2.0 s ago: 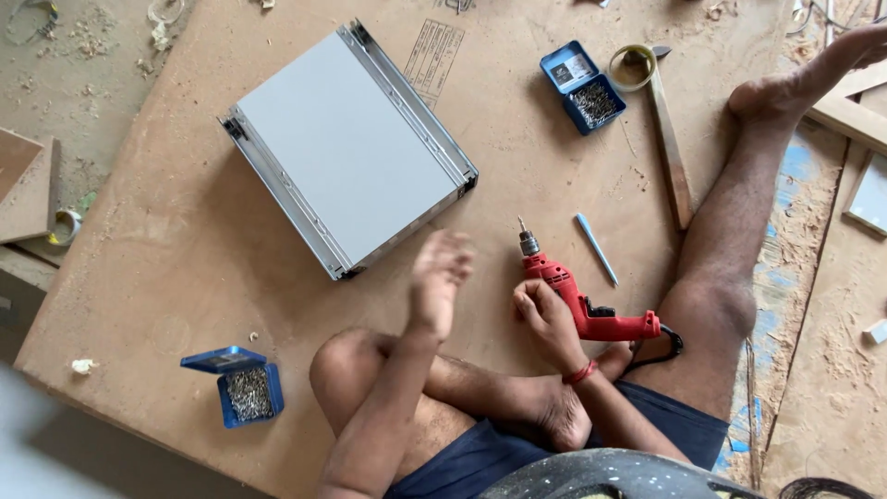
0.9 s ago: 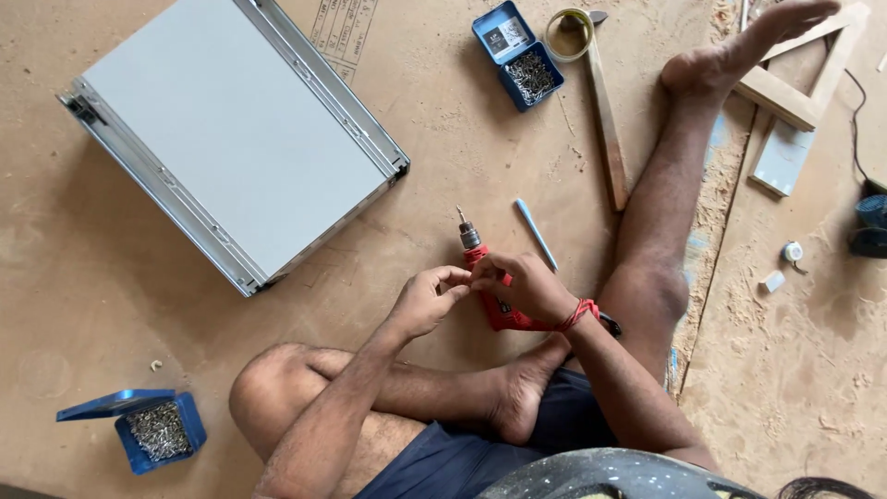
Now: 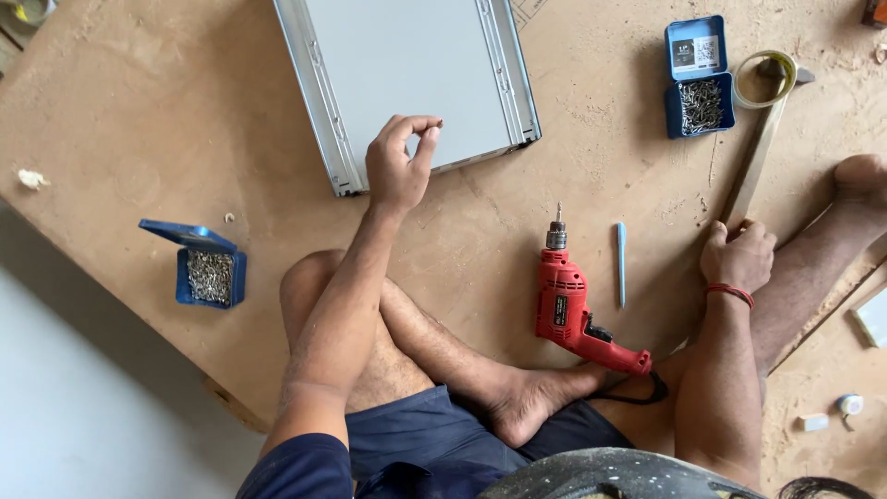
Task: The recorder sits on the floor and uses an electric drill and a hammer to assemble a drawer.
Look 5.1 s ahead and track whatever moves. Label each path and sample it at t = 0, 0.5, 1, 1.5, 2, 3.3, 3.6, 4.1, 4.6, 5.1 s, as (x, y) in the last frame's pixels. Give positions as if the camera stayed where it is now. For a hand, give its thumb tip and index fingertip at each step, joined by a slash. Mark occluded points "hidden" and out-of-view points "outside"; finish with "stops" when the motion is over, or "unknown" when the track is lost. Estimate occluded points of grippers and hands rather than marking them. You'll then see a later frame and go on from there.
hammer with wooden handle: (757, 155) (801, 203) (583, 282) (586, 272) (642, 249) (514, 227) (512, 221) (520, 216) (701, 372) (771, 475)
roll of tape with yellow core: (764, 79) (674, 122) (559, 178) (594, 161) (605, 197) stops
small metal nail: (439, 125) hidden hidden hidden hidden (480, 146) stops
left hand: (434, 129)/(436, 127) (466, 143)/(460, 143) (465, 141)/(462, 142) (468, 135)/(462, 138) (468, 135)/(466, 139) (472, 137)/(472, 139) (470, 133)/(470, 137) (424, 106)/(438, 102) (422, 106)/(439, 109) (420, 106)/(437, 112)
right hand: (716, 227)/(748, 228) (719, 260)/(736, 252) (611, 332)/(587, 337) (601, 322)/(562, 320) (593, 347)/(595, 333) (524, 304)/(526, 295) (532, 292)/(529, 294) (536, 294)/(539, 305) (533, 360)/(546, 346) outside/(700, 392)

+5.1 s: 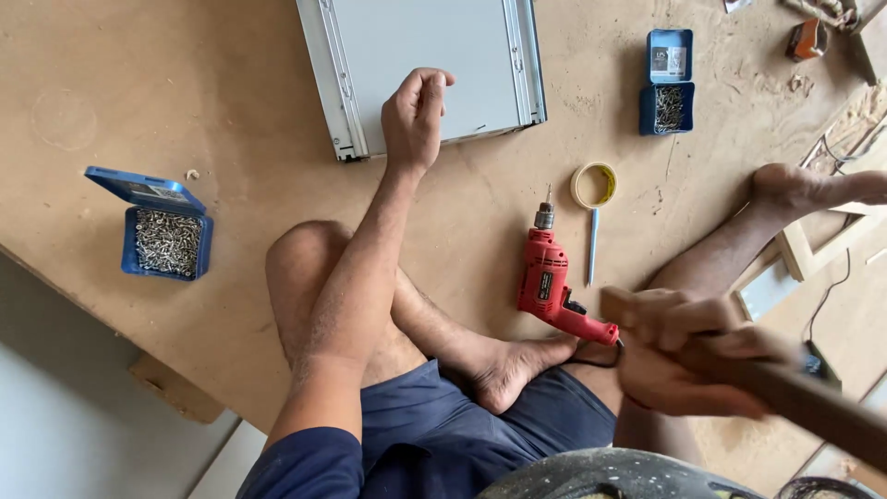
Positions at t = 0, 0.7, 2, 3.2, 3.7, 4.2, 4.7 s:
hammer with wooden handle: (790, 395) (624, 312) (516, 215) (531, 209) (518, 221) (504, 223) (499, 218)
small metal nail: hidden hidden hidden hidden hidden (423, 127) (443, 138)
left hand: (438, 75)/(450, 84) (440, 82)/(449, 90) (456, 132)/(447, 115) (435, 107)/(437, 101) (445, 125)/(447, 114) (450, 135)/(446, 129) (450, 132)/(451, 128)
right hand: (757, 426)/(722, 339) (556, 271)/(542, 275) (521, 276)/(516, 290) (529, 259)/(520, 276) (511, 269)/(504, 288) (501, 290)/(491, 299) (505, 291)/(495, 298)

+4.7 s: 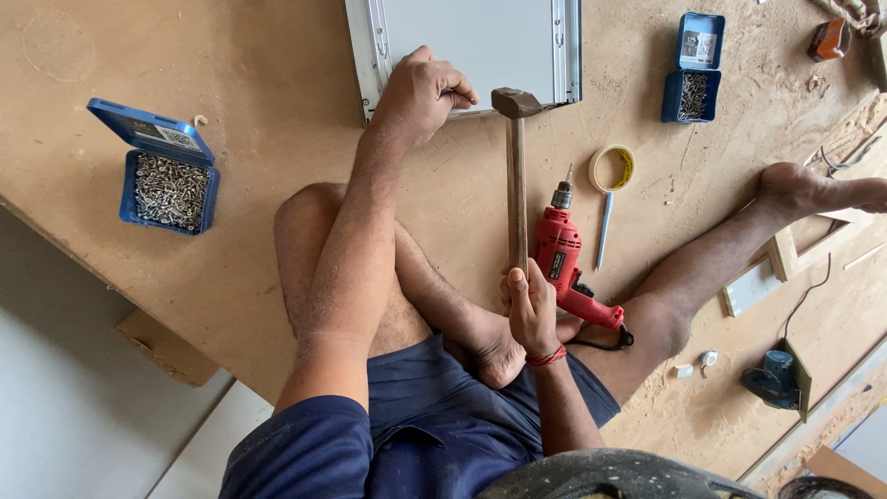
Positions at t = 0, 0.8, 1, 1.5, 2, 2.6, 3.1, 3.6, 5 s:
grey drawer with dark metal sides: (466, 28) (466, 28) (466, 28) (466, 28) (466, 28) (466, 28) (466, 28) (466, 28) outside
hammer with wooden handle: (517, 194) (521, 184) (516, 187) (531, 181) (483, 209) (464, 199) (541, 335) (809, 389) (648, 111)
left hand: (474, 100)/(475, 96) (475, 96)/(478, 95) (476, 94)/(477, 93) (481, 96)/(480, 92) (437, 33)/(444, 23) (423, 24)/(437, 17) (427, 24)/(437, 13) (425, 21)/(434, 10) outside
right hand: (518, 269)/(504, 275) (519, 267)/(509, 275) (517, 260)/(508, 273) (533, 262)/(519, 276) (524, 274)/(519, 293) (521, 256)/(515, 271) (546, 254)/(532, 266) (616, 281)/(600, 281) (603, 203)/(601, 214)

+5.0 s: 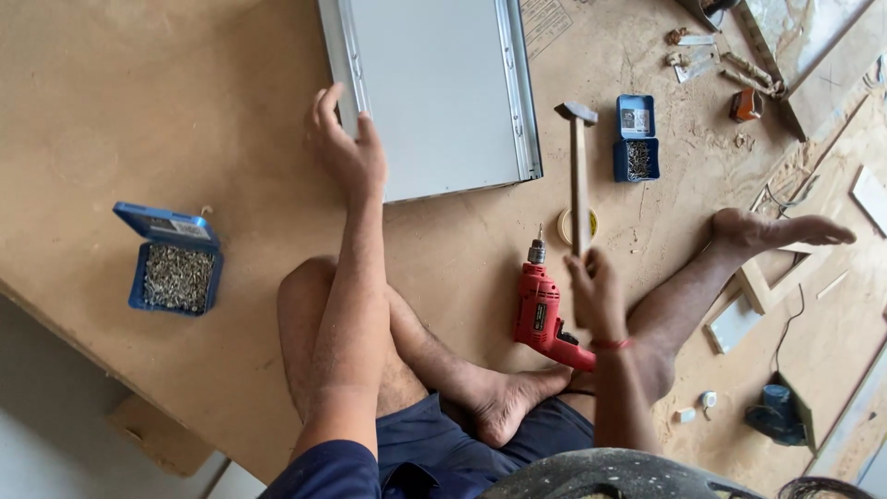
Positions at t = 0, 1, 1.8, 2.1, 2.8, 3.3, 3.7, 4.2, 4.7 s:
grey drawer with dark metal sides: (432, 80) (433, 82) (497, 209) (501, 230) outside outside outside outside outside
hammer with wooden handle: (579, 191) (728, 310) (728, 310) (728, 310) (728, 310) hidden hidden hidden hidden
left hand: (358, 112)/(340, 87) (373, 130)/(327, 110) (354, 88)/(305, 99) (314, 154)/(337, 96) outside/(767, 474) outside outside outside outside
right hand: (570, 259)/(570, 268) (519, 83)/(532, 70) (661, 227)/(656, 183) (644, 285)/(644, 246) outside outside outside/(802, 491) outside outside

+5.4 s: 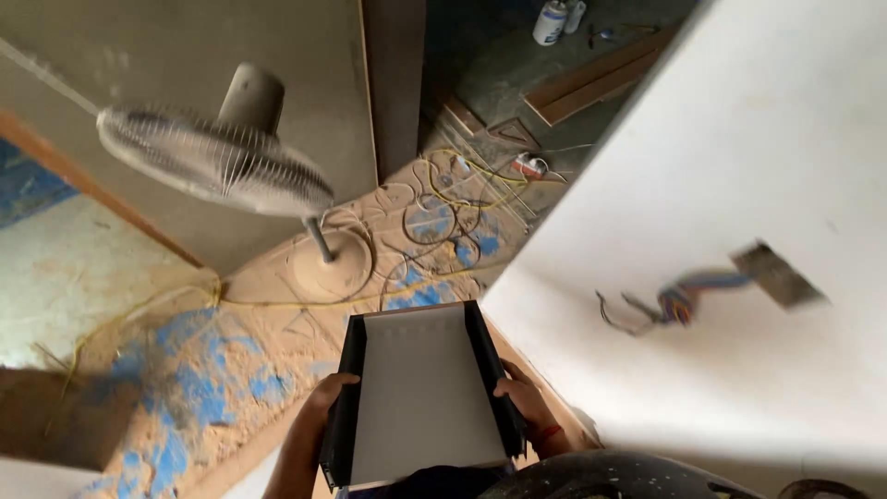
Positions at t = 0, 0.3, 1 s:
grey drawer with dark metal sides: (420, 395) (438, 253) (514, 95)
left hand: (355, 375)/(361, 388) (382, 250)/(389, 261) (505, 41)/(504, 51)
right hand: (499, 382)/(496, 363) (496, 222)/(499, 219) (542, 142)/(550, 148)

